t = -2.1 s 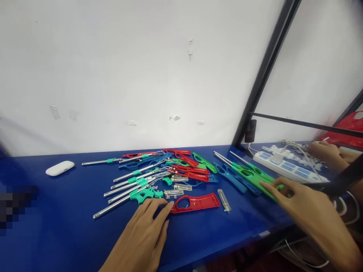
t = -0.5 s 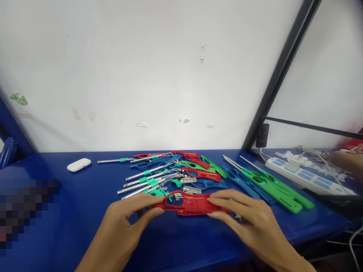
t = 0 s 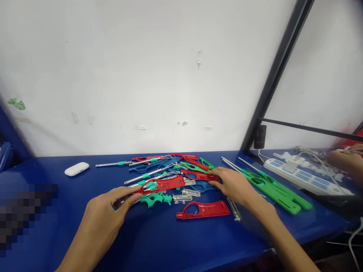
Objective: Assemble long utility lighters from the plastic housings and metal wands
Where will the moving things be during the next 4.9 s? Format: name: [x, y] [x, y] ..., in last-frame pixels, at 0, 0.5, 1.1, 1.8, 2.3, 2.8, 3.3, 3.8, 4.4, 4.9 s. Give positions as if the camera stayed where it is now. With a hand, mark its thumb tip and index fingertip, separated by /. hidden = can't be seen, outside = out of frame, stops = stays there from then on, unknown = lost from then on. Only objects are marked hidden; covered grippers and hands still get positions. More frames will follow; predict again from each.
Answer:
red plastic housing half: [160, 185] [160, 188] [153, 197] stops
red plastic housing half: [202, 176] [208, 176] [175, 240] [168, 234] [167, 237] stops
metal wand with teal collar and wires: [146, 176] [146, 176] [146, 176] [148, 176] [138, 205] [126, 240] [120, 242] [116, 245] [114, 247] [112, 250]
left hand: [140, 192]/[141, 188] [138, 196]/[140, 193] [125, 199]/[129, 202] [114, 185]/[119, 184] unknown
right hand: [210, 181]/[209, 174] [218, 182]/[215, 173] [195, 248]/[185, 235] [184, 242]/[178, 229] [188, 239]/[181, 227] [188, 238]/[181, 211] [189, 238]/[180, 216] [188, 238]/[178, 221] stops

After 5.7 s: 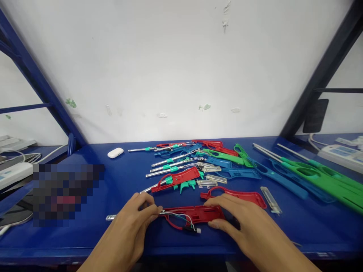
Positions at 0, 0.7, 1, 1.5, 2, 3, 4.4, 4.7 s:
teal plastic trigger: hidden [183, 185] [183, 185] [183, 185] [180, 186] [183, 215] stops
left hand: [155, 208]/[162, 217] [155, 207]/[163, 216] [155, 206]/[163, 216] [164, 207]/[171, 199] [176, 186]/[178, 191] [172, 212]/[177, 217] [178, 207]/[177, 217] [177, 205]/[175, 216]
right hand: [213, 218]/[202, 206] [197, 226]/[191, 227] [201, 219]/[191, 218] [201, 218]/[191, 220] [199, 212]/[192, 219] [201, 212]/[192, 214] [195, 218]/[198, 225] [192, 219]/[197, 218]

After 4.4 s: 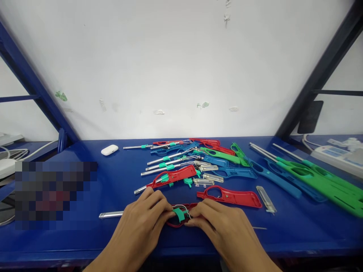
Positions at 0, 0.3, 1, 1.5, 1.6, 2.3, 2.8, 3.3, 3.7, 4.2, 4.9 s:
left hand: [173, 207]/[172, 217] [172, 205]/[170, 216] [170, 205]/[174, 213] [167, 204]/[177, 208] [167, 204]/[177, 208] [174, 213]/[179, 211] [178, 212]/[179, 211] [177, 211]/[178, 212] [176, 213]/[178, 213] [175, 213]/[178, 217] [157, 208]/[163, 205]
right hand: [190, 218]/[194, 225] [187, 219]/[193, 218] [193, 211]/[190, 220] [194, 211]/[187, 220] [194, 212]/[187, 220] [198, 213]/[184, 220] [204, 218]/[183, 215] [203, 215]/[186, 218] [204, 218]/[186, 217] [207, 227]/[187, 218] [184, 222]/[176, 204]

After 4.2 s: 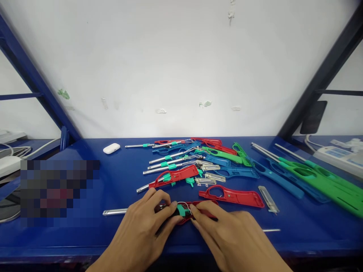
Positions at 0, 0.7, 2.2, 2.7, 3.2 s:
red plastic housing half: [189, 210] [187, 211] hidden hidden [200, 205]
left hand: [177, 211]/[180, 216] [159, 206]/[165, 204] unknown
right hand: [209, 226]/[189, 217] [186, 221]/[178, 203] unknown

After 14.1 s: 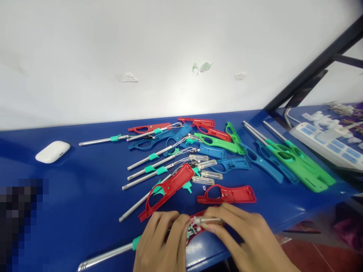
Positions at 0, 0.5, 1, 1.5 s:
right hand: [209, 223]/[199, 228] [213, 226]/[199, 222] [212, 221]/[201, 219] [218, 228]/[201, 222]

